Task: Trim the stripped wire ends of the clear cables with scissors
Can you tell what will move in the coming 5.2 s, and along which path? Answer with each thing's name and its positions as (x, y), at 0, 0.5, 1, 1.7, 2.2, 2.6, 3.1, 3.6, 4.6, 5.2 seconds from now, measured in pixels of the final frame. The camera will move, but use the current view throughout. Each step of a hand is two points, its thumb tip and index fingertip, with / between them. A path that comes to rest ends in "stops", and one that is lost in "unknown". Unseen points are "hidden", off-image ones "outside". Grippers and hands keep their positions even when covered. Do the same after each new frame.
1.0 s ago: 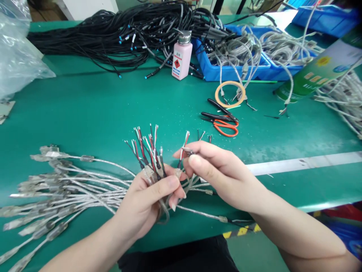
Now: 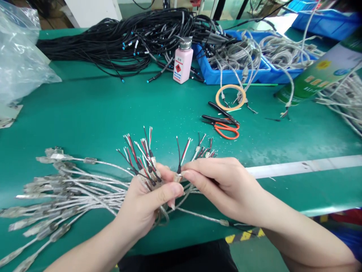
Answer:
right hand: (186, 176)/(189, 189) (191, 178)/(179, 177) (189, 180)/(179, 177) (188, 181)/(177, 168) (187, 180)/(177, 166) (188, 177)/(179, 162) (189, 180)/(178, 168) (187, 177)/(178, 163) (188, 181)/(177, 170) (193, 175)/(181, 166)

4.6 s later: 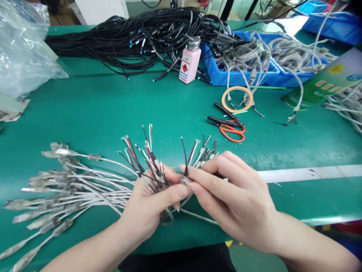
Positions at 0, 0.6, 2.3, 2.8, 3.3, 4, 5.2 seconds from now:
bundle of clear cables: (157, 182) (154, 182) hidden hidden (145, 180) (147, 179) (146, 184)
slim metal craft knife: (189, 181) (193, 174) hidden hidden hidden (195, 148) (191, 148)
right hand: (194, 183)/(183, 171) (200, 177)/(187, 167) unknown

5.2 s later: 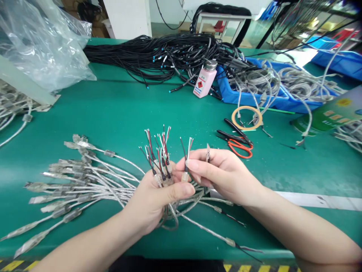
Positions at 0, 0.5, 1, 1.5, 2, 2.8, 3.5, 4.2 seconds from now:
bundle of clear cables: (164, 181) (158, 175) (156, 173) (163, 175) (167, 177) (166, 177) (164, 181) (162, 175)
slim metal craft knife: (208, 155) (209, 149) (207, 150) (212, 149) (212, 151) (210, 151) (207, 153) (192, 142)
left hand: (200, 185)/(186, 186) (191, 170)/(184, 170) (184, 166)/(183, 168) (188, 168)/(190, 176) (195, 174)/(191, 178) (193, 173)/(187, 177) (197, 181)/(180, 177) (191, 165)/(182, 164)
right hand: (186, 162)/(181, 175) (189, 153)/(183, 161) (188, 153)/(182, 160) (188, 155)/(185, 159) (188, 157)/(195, 170) (187, 155)/(193, 169) (184, 158)/(185, 170) (194, 148)/(191, 149)

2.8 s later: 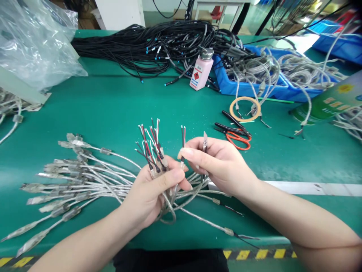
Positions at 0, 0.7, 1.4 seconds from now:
slim metal craft knife: (205, 144) (202, 146) (189, 136)
left hand: (188, 167)/(182, 171) (192, 175)/(176, 172) (186, 159)/(178, 159)
right hand: (181, 149)/(189, 163) (178, 152)/(180, 164) (191, 142)/(187, 144)

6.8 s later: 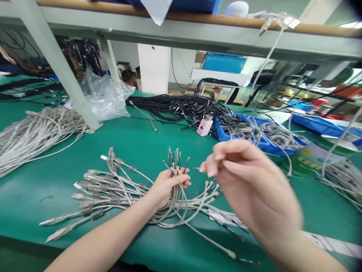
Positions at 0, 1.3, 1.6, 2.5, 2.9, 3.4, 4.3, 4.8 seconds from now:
left hand: (189, 171)/(188, 171) (194, 185)/(188, 186) (190, 178)/(189, 182) (198, 183)/(195, 183) (196, 180)/(193, 182) (196, 180)/(194, 181) (191, 181)/(192, 178) (195, 183)/(193, 179)
right hand: (223, 167)/(220, 159) (196, 181)/(201, 190) (194, 185)/(202, 192) (190, 191)/(198, 195) (194, 185)/(195, 194) (192, 189)/(192, 191) (195, 185)/(203, 199) (200, 180)/(193, 177)

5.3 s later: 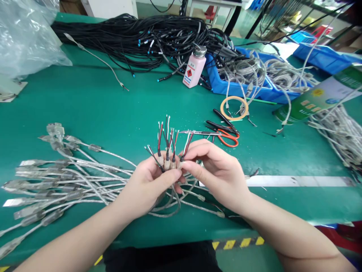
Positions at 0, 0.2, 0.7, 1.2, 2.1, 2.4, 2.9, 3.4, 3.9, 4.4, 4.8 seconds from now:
bundle of clear cables: (168, 169) (168, 168) (167, 169) (167, 172) (164, 176) (156, 168) (157, 164) (159, 163) (160, 164) stops
slim metal craft knife: (200, 133) (200, 133) (200, 133) (200, 133) (200, 133) (195, 133) (209, 142) (187, 165) (187, 163) (214, 151) (235, 144)
left hand: (184, 168)/(182, 167) (183, 168)/(181, 168) (184, 171)/(179, 171) (188, 174)/(180, 169) (187, 180)/(183, 176) (179, 168)/(176, 163) (178, 164)/(172, 160) (179, 164)/(174, 160) (179, 165)/(173, 161) (184, 166)/(178, 163) (180, 161)/(181, 160)
right hand: (184, 165)/(186, 161) (186, 168)/(192, 161) (191, 171)/(186, 173) (189, 161)/(194, 160) (194, 151)/(190, 152) (195, 129)/(194, 131) (202, 147)/(196, 140) (188, 168)/(182, 154) (189, 166)/(182, 152) (200, 155)/(195, 147) (218, 144)/(217, 134)

